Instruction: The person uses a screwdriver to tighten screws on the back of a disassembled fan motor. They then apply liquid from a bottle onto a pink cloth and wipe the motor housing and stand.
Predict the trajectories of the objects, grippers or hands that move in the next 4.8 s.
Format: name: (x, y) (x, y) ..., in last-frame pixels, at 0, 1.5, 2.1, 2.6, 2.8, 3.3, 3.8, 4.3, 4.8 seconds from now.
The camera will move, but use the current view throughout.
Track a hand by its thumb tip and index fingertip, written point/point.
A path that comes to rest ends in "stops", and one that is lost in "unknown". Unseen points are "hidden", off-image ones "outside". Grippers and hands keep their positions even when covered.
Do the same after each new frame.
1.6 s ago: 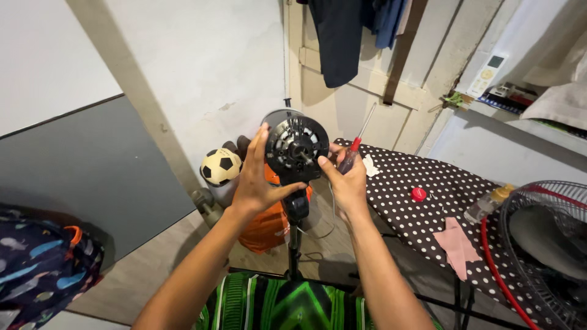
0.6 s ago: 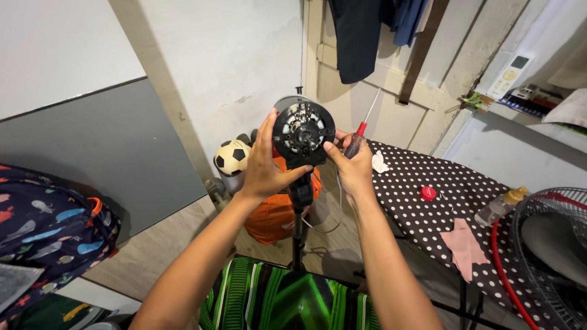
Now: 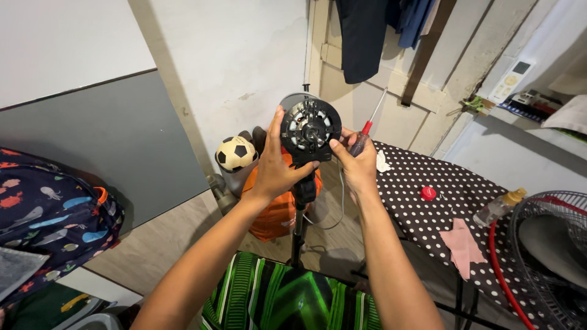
red-handled screwdriver: (366, 129) (471, 191) (406, 217) (377, 221) (371, 232) (364, 230) (358, 226) (345, 206) (333, 182)
small metal screw: hidden hidden hidden hidden (342, 195) (338, 195) (335, 194) (327, 170) (321, 155)
left hand: (318, 165)/(279, 111) (406, 240)/(406, 229) (382, 221)/(384, 223) (337, 201)/(346, 203) (332, 195)/(340, 199) (328, 191)/(336, 197) (327, 189)/(333, 192) (323, 173)/(330, 175) (318, 159)/(328, 160)
right hand: (333, 141)/(348, 144) (465, 201)/(473, 206) (391, 226)/(398, 221) (378, 235)/(383, 219) (374, 248)/(377, 231) (368, 252)/(368, 232) (371, 251)/(359, 226) (349, 229)/(351, 206) (336, 209)/(337, 184)

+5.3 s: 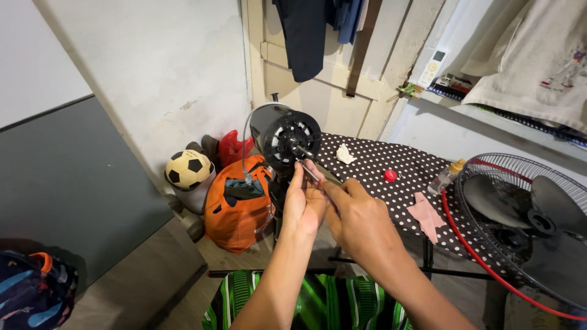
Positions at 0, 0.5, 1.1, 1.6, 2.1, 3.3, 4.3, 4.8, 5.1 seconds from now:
red-handled screwdriver: (319, 182) (321, 182) (322, 172) (319, 179) (331, 177) (331, 170) stops
left hand: (296, 164)/(304, 161) (292, 178)/(286, 180) (297, 172)/(273, 161) (301, 171)/(269, 158) (307, 172)/(253, 154) (307, 169)/(253, 153) (309, 169)/(250, 156) stops
right hand: (330, 208)/(327, 183) (334, 201)/(337, 188) (331, 194)/(341, 183) (323, 196)/(337, 195) (330, 193)/(352, 178) (330, 183)/(349, 165) (342, 176)/(360, 181) (340, 177)/(350, 165) (335, 181)/(353, 170)

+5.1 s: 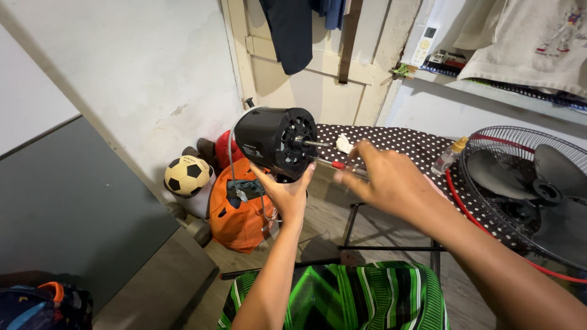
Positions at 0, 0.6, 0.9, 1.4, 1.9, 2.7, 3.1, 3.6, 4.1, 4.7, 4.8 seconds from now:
red-handled screwdriver: (338, 165) (337, 163) (342, 167) (340, 135) (335, 135) (333, 135) (333, 129) (332, 131) (330, 129) (404, 144) (425, 150)
left hand: (312, 165)/(249, 159) (311, 165)/(249, 159) (312, 166)/(249, 158) (312, 166)/(249, 159) (312, 167)/(251, 157) (312, 167)/(250, 159) (312, 167)/(251, 159) (313, 166)/(253, 156) (312, 167)/(252, 159) (311, 171)/(265, 150) (312, 173)/(265, 150)
right hand: (341, 176)/(358, 163) (345, 175)/(365, 169) (350, 176)/(358, 167) (355, 145)/(350, 131) (351, 147)/(349, 132) (342, 150)/(349, 122) (343, 141)/(358, 127) (337, 142)/(358, 130) (336, 140)/(353, 128) (407, 153)/(409, 149) (428, 155)/(423, 163)

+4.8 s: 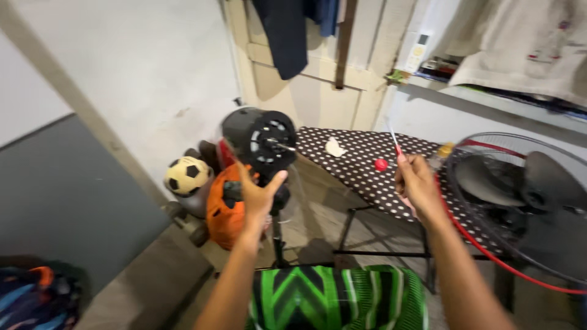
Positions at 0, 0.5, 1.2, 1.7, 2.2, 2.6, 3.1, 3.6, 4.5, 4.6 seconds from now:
red-handled screwdriver: (399, 152) (404, 160) (395, 156) (405, 150) (391, 151) (347, 183) (333, 216) (324, 225) (328, 228) (322, 225)
black fan motor on stand: (260, 139) (258, 141) (261, 139) (260, 144) (244, 147) stops
left hand: (285, 173)/(243, 150) (282, 176)/(228, 157) (293, 181)/(246, 154) (280, 191)/(267, 168) (273, 195)/(255, 181) (293, 219)/(277, 208) (306, 225)/(312, 222) (290, 202)/(294, 204) (291, 193)/(297, 193) (289, 189)/(294, 189)
right hand: (401, 157)/(398, 166) (399, 174)/(407, 167) (392, 163)/(397, 164) (399, 157)/(403, 160) (379, 159)/(382, 161) (329, 197)/(331, 194) (316, 225)/(319, 221) (332, 236)/(330, 216) (332, 242)/(342, 233) (324, 238)/(337, 231)

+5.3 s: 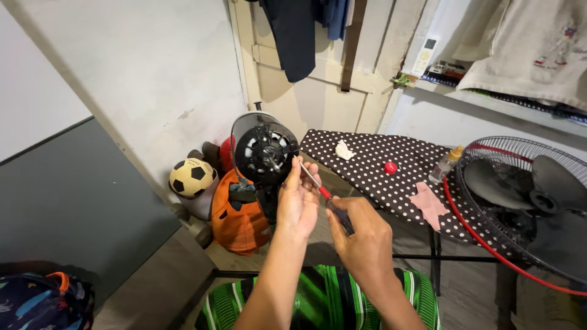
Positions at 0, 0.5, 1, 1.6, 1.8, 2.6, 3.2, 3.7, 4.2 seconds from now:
red-handled screwdriver: (325, 192) (311, 185) (303, 175) (301, 167) (306, 164) (321, 152) (316, 139) stops
black fan motor on stand: (265, 149) (264, 150) (261, 149) (257, 149) (263, 148) (252, 147) stops
small metal screw: (298, 159) (286, 153) (283, 152) hidden hidden hidden hidden hidden hidden
left hand: (293, 164)/(300, 161) (284, 158)/(290, 156) (282, 155)/(288, 153) (214, 175)/(208, 169) (226, 148)/(236, 144) (244, 160)/(210, 152) (242, 160)/(210, 149) stops
right hand: (330, 213)/(338, 204) (319, 207)/(324, 197) (313, 197)/(316, 186) (311, 188)/(319, 182) (315, 178)/(330, 175) (335, 165)/(351, 162) (322, 148)/(338, 137) (332, 149)/(350, 140) (326, 147)/(350, 145)

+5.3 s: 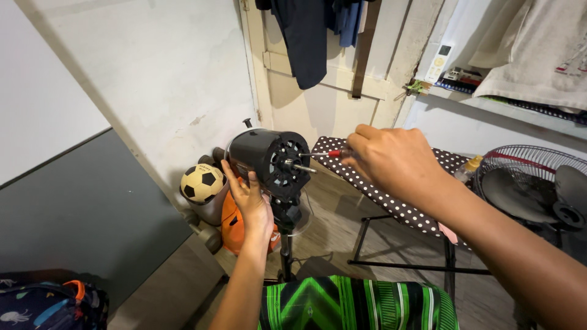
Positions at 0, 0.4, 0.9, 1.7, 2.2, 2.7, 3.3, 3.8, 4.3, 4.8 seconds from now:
red-handled screwdriver: (334, 154) (334, 155) (335, 157) (334, 158) (340, 159) (439, 163) (427, 162) (436, 168) (421, 225) (395, 244)
left hand: (252, 174)/(224, 161) (252, 174)/(225, 161) (252, 173)/(231, 157) (253, 172)/(233, 156) (253, 174)/(232, 159) (258, 188)/(242, 174) (327, 251)/(311, 238) (394, 226)/(392, 222) (400, 225)/(404, 221) (354, 211)/(360, 208)
right hand: (346, 165)/(364, 151) (343, 163)/(358, 151) (343, 165)/(361, 158) (338, 163)/(358, 155) (345, 172)/(357, 156) (434, 177)/(436, 173) (423, 174)/(429, 173) (425, 174)/(431, 182) (411, 228)/(415, 224) (401, 259)/(404, 244)

